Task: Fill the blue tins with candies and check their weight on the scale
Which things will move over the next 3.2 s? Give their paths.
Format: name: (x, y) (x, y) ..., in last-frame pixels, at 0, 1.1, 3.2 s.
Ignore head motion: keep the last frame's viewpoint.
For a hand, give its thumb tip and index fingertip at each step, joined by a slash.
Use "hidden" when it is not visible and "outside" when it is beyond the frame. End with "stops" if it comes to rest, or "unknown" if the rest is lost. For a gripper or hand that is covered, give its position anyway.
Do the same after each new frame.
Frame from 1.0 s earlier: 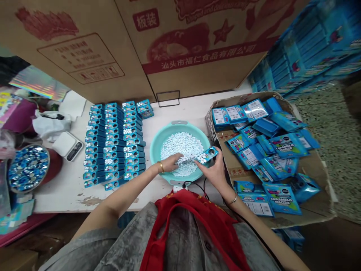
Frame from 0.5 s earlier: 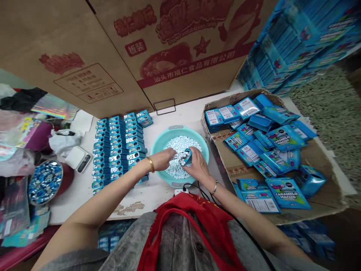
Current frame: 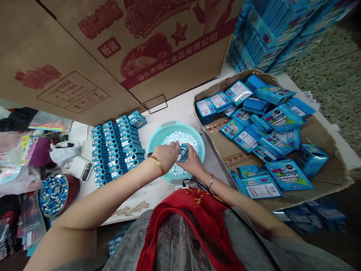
blue candy tin: (183, 153) (167, 147) hidden
left hand: (170, 153)/(177, 146) (165, 149)/(163, 145) unknown
right hand: (177, 160)/(183, 144) (168, 155)/(172, 137) unknown

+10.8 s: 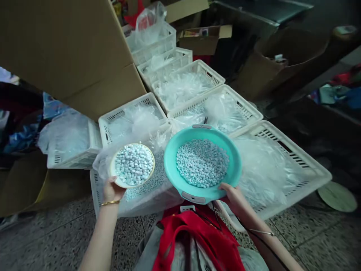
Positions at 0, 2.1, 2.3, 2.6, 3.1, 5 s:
teal plastic basin of candies: (202, 163) (219, 168) (219, 167) (212, 165) (199, 162) (211, 164)
yellow bowl: (133, 165) (170, 170) (169, 169) (168, 164) (164, 150) (169, 167)
left hand: (118, 169)/(125, 161) (158, 166)/(164, 163) (155, 168)/(162, 165) unknown
right hand: (220, 185)/(225, 188) (219, 193)/(226, 183) (217, 193)/(225, 184) unknown

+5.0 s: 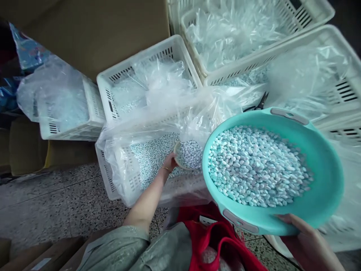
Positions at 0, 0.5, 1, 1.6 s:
teal plastic basin of candies: (272, 170) (247, 167) (250, 164) (254, 161)
yellow bowl: (189, 154) (175, 156) (154, 163) (280, 135)
left hand: (177, 155)/(179, 154) (164, 157)/(168, 151) (140, 169)/(142, 153) (265, 166)/(282, 108)
right hand: (276, 214)/(284, 207) (269, 203)/(273, 201) unknown

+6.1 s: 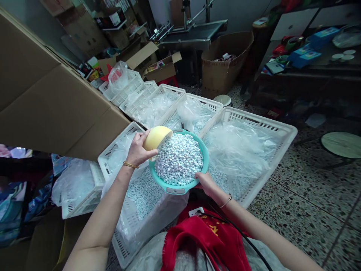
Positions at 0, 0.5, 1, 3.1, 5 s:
teal plastic basin of candies: (179, 160) (179, 160) (180, 160) outside outside
yellow bowl: (157, 139) (159, 139) (140, 149) hidden hidden
left hand: (158, 149)/(152, 130) (161, 155)/(155, 130) (146, 166)/(123, 147) outside outside

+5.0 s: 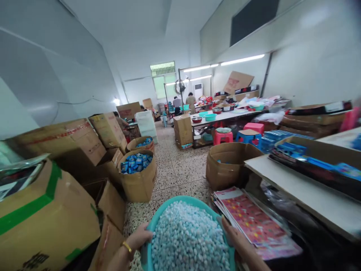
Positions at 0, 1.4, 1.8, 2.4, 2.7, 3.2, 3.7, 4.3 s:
teal plastic basin of candies: (187, 239) (206, 115) (228, 109) (273, 110) (301, 115) outside outside outside

